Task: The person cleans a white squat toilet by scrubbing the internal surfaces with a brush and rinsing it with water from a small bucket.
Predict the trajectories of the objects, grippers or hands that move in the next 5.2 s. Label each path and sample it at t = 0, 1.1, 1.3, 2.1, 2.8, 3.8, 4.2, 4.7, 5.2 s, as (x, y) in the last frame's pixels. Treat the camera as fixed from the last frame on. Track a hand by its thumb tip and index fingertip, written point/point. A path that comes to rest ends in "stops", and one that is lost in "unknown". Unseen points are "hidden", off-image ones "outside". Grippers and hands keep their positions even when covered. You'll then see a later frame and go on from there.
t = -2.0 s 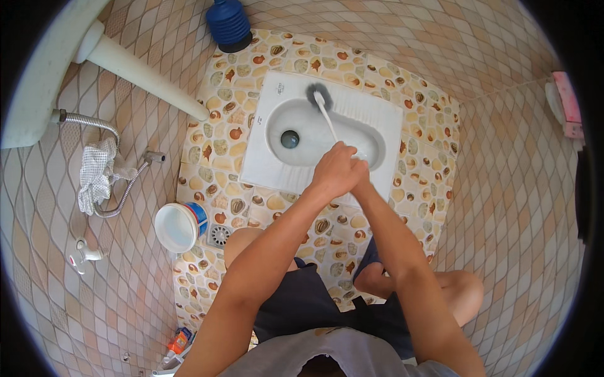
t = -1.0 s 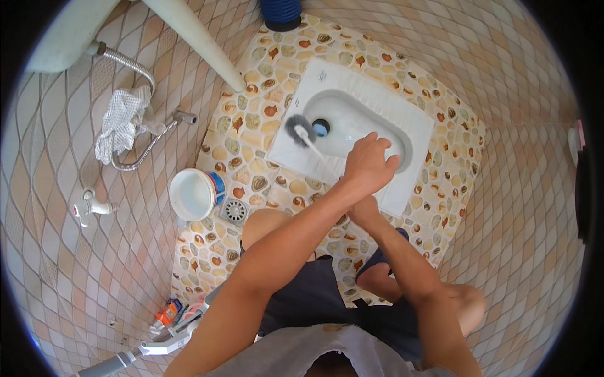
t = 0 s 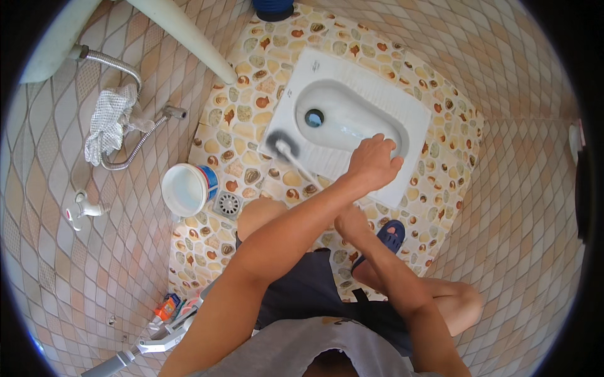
white toilet brush with dark bristles and blue grip: (298, 165) (322, 117) (303, 127) (330, 143) (406, 160) (369, 126) (361, 128) (355, 142) (380, 135)
left hand: (399, 159)/(390, 149) (411, 161)/(402, 147) (404, 160)/(394, 147) (414, 172)/(406, 158) (412, 186)/(407, 176) (403, 176)/(397, 163) (400, 175)/(394, 162) (409, 184)/(402, 170) (407, 185)/(400, 174)
right hand: (329, 202)/(330, 189) (317, 141)/(314, 144) (303, 151)/(304, 158) (364, 183)/(358, 172) (433, 194)/(430, 183) (387, 155)/(386, 146) (387, 156)/(384, 152) (386, 159)/(385, 156) (402, 163)/(403, 161)

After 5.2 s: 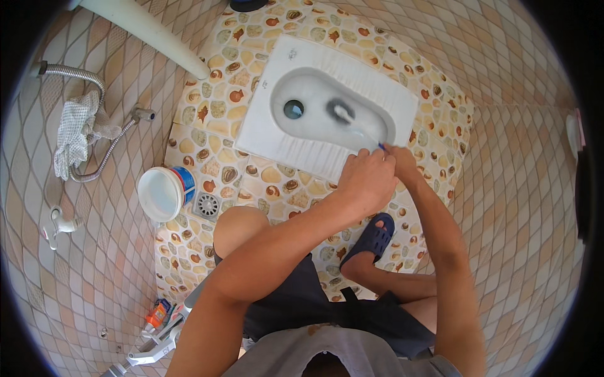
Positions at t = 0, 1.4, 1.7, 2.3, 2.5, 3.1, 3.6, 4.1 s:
white toilet brush with dark bristles and blue grip: (357, 125) (369, 155) (379, 147) (324, 139) (302, 136) (288, 123) (293, 119) (287, 116)
left hand: (388, 179)/(379, 168) (376, 207)/(373, 197) (378, 206)/(375, 195) (375, 192)/(373, 177) (377, 185)/(373, 171) (385, 167)/(380, 148) (389, 172)/(383, 155) (390, 165)/(385, 148)
right hand: (381, 154)/(382, 152) (395, 184)/(395, 183) (399, 180)/(401, 177) (360, 162)/(359, 161) (341, 156)/(341, 157) (319, 152)/(318, 154) (310, 147)/(309, 151) (302, 147)/(301, 151)

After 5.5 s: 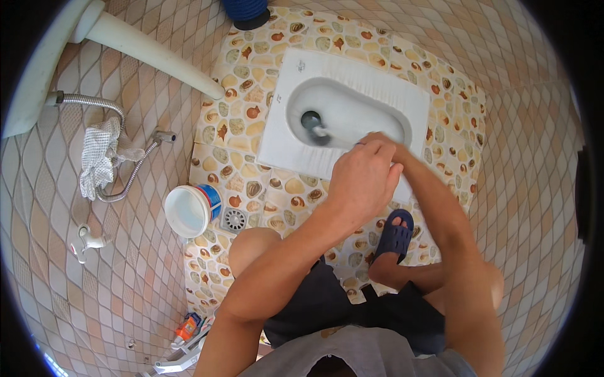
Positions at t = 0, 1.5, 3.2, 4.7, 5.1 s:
white toilet brush with dark bristles and blue grip: (332, 138) (378, 116) (326, 126) (328, 114) (327, 121)
left hand: (398, 167)/(391, 151) (411, 166)/(402, 159) (358, 198)/(348, 177) (338, 214)/(330, 189) (340, 210)/(332, 183)
right hand: (369, 149)/(370, 154) (408, 122)/(402, 118) (345, 134)/(348, 134) (333, 121)/(336, 122) (348, 122)/(351, 122)

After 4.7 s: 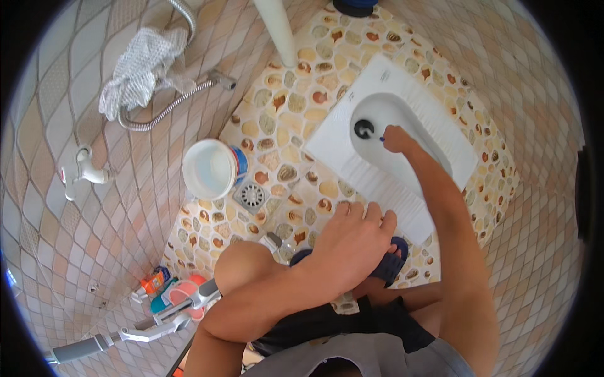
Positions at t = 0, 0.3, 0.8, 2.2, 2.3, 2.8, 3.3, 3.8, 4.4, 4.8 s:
white toilet brush with dark bristles and blue grip: (371, 135) (368, 141) (361, 133) (368, 141) (359, 139) (361, 133) (352, 142) (350, 137) (362, 137) (361, 133)
left hand: (377, 246)/(378, 221) (383, 245)/(386, 216) (375, 250)/(379, 219) (387, 239)/(390, 214) (376, 229)/(377, 204) (378, 235)/(381, 212) (386, 236)/(391, 213) (370, 237)/(371, 212) (372, 241)/(376, 214) (378, 243)/(381, 215)
right hand: (374, 143)/(375, 145) (388, 150)/(389, 151) (371, 146)/(368, 146) (379, 152)/(375, 148) (371, 154)/(367, 150) (370, 134)/(376, 138) (358, 154)/(359, 159) (367, 154)/(366, 154) (380, 155)/(375, 143) (374, 149)/(373, 147)

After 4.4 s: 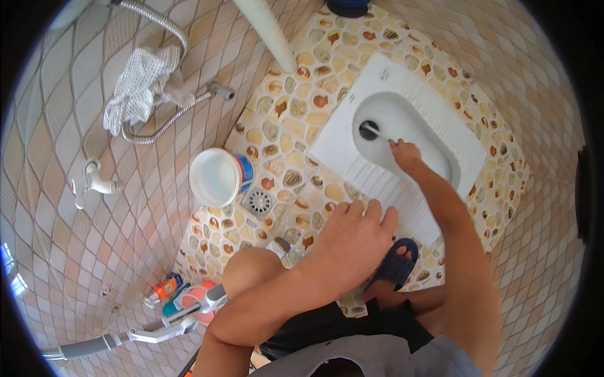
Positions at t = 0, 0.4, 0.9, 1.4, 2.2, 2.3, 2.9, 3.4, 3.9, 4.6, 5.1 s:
left hand: (382, 243)/(387, 214) (388, 245)/(392, 215) (381, 236)/(382, 214) (381, 234)/(388, 215) (388, 234)/(392, 213) (393, 234)/(395, 214) (383, 233)/(384, 210) (390, 240)/(392, 214) (376, 239)/(378, 212) (377, 234)/(379, 207) (387, 234)/(387, 214)
right hand: (398, 152)/(392, 140) (391, 146)/(390, 144) (396, 158)/(394, 157) (401, 159)/(400, 157) (379, 155)/(377, 159) (377, 145)/(377, 145) (383, 134)/(388, 137) (398, 146)/(392, 136) (390, 152)/(383, 146) (389, 151)/(386, 149) (398, 141)/(396, 141)

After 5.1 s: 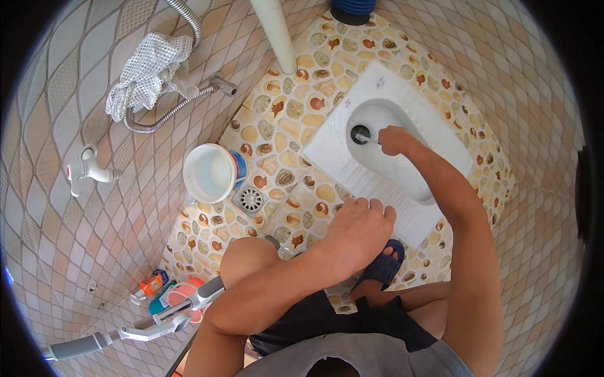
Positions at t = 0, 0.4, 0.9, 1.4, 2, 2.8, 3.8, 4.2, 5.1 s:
white toilet brush with dark bristles and blue grip: (368, 139) (358, 141) (369, 135) (366, 138) (377, 143) (378, 162) (387, 168) (414, 163) (405, 165)
left hand: (381, 232)/(381, 214) (377, 232)/(378, 212) (380, 238)/(384, 213) (376, 235)/(381, 218) (385, 233)/(386, 220) (383, 231)/(387, 224) (381, 239)/(385, 233) (376, 239)/(365, 232) (78, 160)/(93, 185)
right hand: (389, 146)/(387, 146) (361, 146)/(362, 150) (378, 148)/(379, 147) (387, 148)/(388, 154) (407, 158)/(403, 154) (411, 192)/(403, 178) (422, 198)/(414, 184) (442, 200)/(438, 185) (430, 193)/(426, 182)

